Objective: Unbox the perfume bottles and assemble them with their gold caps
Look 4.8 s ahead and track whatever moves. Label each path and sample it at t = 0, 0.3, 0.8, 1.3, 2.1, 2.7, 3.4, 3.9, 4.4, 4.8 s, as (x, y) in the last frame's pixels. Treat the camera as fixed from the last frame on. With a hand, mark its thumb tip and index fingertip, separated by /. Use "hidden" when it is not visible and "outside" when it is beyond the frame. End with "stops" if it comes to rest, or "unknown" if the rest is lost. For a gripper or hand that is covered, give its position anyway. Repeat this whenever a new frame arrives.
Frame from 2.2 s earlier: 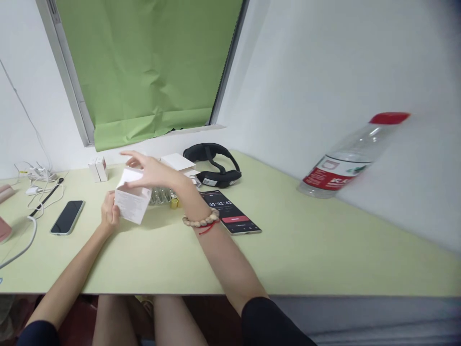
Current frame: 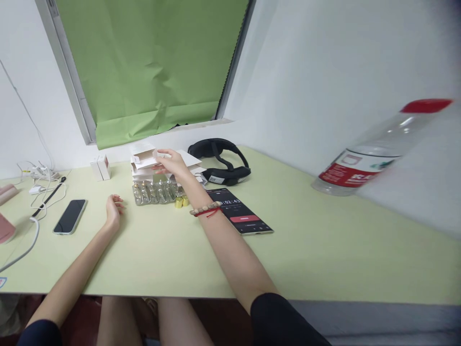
left hand: (113, 197)/(118, 198) (113, 197)/(118, 197) (113, 196)/(118, 198) (115, 194)/(119, 198) (115, 195)/(119, 198) (116, 196)/(120, 199) (116, 197)/(120, 199) (115, 197)/(119, 199) (109, 195)/(111, 198) (111, 190)/(114, 188)
right hand: (155, 159)/(155, 152) (152, 163)/(152, 158) (153, 163)/(152, 156) (153, 163)/(152, 156) (150, 161)/(150, 158) (158, 157)/(155, 155) (148, 168)/(147, 169) (147, 141)/(145, 142) (283, 69)/(243, 96) (345, 95)/(356, 113)

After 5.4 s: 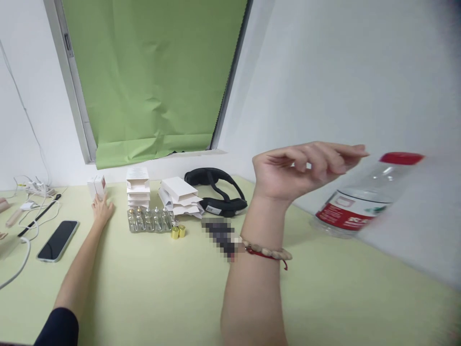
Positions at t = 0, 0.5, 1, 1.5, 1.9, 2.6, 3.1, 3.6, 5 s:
small white perfume box: (100, 187) (101, 188) (103, 189) (102, 188) (100, 188) (99, 188) (95, 194) (98, 210) (100, 213)
left hand: (111, 203)/(107, 193) (113, 204)/(106, 195) (114, 203)/(110, 196) (111, 201)/(108, 195) (110, 202)/(107, 197) (109, 201)/(106, 198) (107, 210)/(105, 206) (112, 231)/(109, 222) (105, 214)/(97, 201)
right hand: (330, 161)/(276, 144) (363, 166)/(285, 151) (347, 162)/(289, 147) (348, 159)/(288, 146) (386, 169)/(302, 151) (378, 151)/(298, 146) (453, 165)/(354, 185) (335, 137)/(290, 150) (114, 212)/(109, 206)

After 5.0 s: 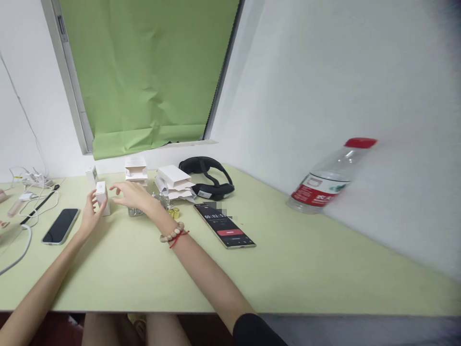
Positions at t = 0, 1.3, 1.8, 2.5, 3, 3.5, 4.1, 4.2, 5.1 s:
small white perfume box: (102, 198) (108, 211) (116, 213) (118, 215) (118, 217) (117, 218) (113, 211) (112, 209) (108, 209)
left hand: (105, 201)/(97, 190) (110, 214)/(103, 195) (118, 218)/(114, 201) (117, 220)/(117, 202) (119, 222)/(118, 205) (120, 221)/(120, 204) (118, 220)/(115, 196) (115, 215)/(109, 194) (111, 212)/(114, 204)
right hand: (114, 199)/(109, 193) (105, 226)/(108, 203) (111, 218)/(114, 204) (112, 216)/(120, 205) (113, 215)/(122, 208) (116, 213)/(124, 209) (118, 208)/(123, 206) (117, 211)/(122, 205) (110, 220)/(118, 222)

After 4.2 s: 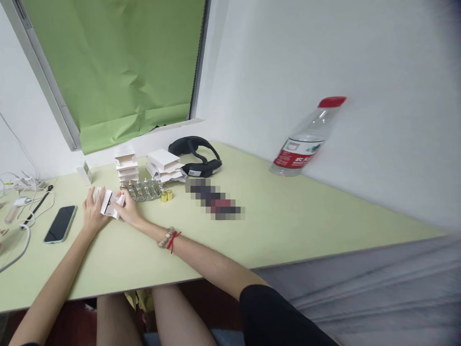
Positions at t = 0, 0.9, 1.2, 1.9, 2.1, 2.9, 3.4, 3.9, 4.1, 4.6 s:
left hand: (112, 208)/(103, 189) (108, 206)/(109, 198) (110, 208)/(114, 201) (111, 207)/(114, 200) (111, 209)/(114, 201) (109, 214)/(115, 201) (110, 208)/(114, 200) (108, 206)/(110, 198) (107, 206)/(110, 198) (108, 208)/(112, 202)
right hand: (113, 204)/(117, 198) (108, 214)/(116, 215) (111, 212)/(117, 216) (112, 207)/(115, 210) (113, 208)/(115, 211) (114, 210)/(115, 210) (115, 212)/(110, 211) (117, 213)/(112, 204) (118, 212)/(110, 204) (119, 214)/(115, 210)

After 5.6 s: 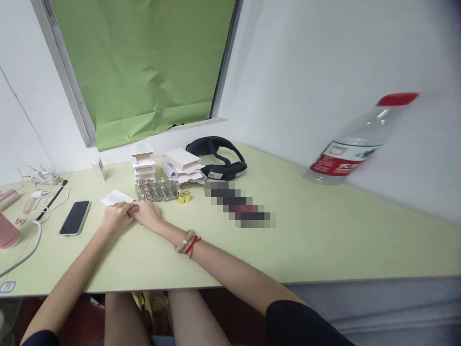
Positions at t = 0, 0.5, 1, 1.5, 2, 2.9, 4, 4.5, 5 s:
small white perfume box: (117, 201) (117, 202) (115, 200) (118, 200) (118, 202) (112, 198) (112, 198) (100, 191) (101, 192)
gold bottle cap: hidden hidden (128, 208) (131, 210) (134, 211) (135, 209) (145, 207) stops
left hand: (124, 213)/(132, 208) (121, 210)/(127, 200) (112, 207)/(118, 197) (116, 210)/(119, 196) (122, 202)/(124, 194) (122, 206)/(125, 202) (121, 203)/(123, 203) (100, 189)/(102, 186) (98, 192)/(98, 192)
right hand: (126, 209)/(128, 208) (128, 212)/(129, 214) (126, 214)/(130, 216) (129, 216)/(131, 215) (135, 217)/(138, 216) (139, 212)/(138, 208) (128, 231)/(125, 232) (129, 229)/(126, 228) (132, 221)/(128, 222)

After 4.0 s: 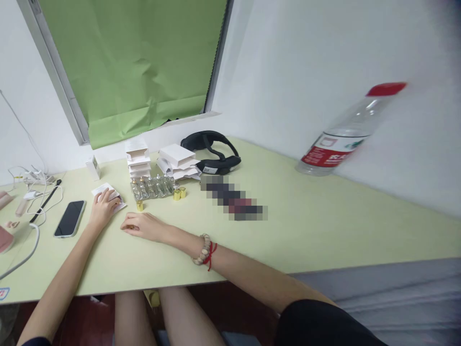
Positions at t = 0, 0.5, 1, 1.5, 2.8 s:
small white perfume box: (107, 197) (94, 191) (95, 193) (102, 193) (106, 192)
left hand: (117, 203)/(119, 202) (94, 190)/(96, 186) (92, 192)/(93, 192) (104, 196)/(103, 196) (110, 196)/(109, 196)
right hand: (125, 231)/(121, 232) (126, 228)/(123, 228) (129, 221)/(124, 221) (164, 179)/(157, 178) (190, 192)/(192, 191)

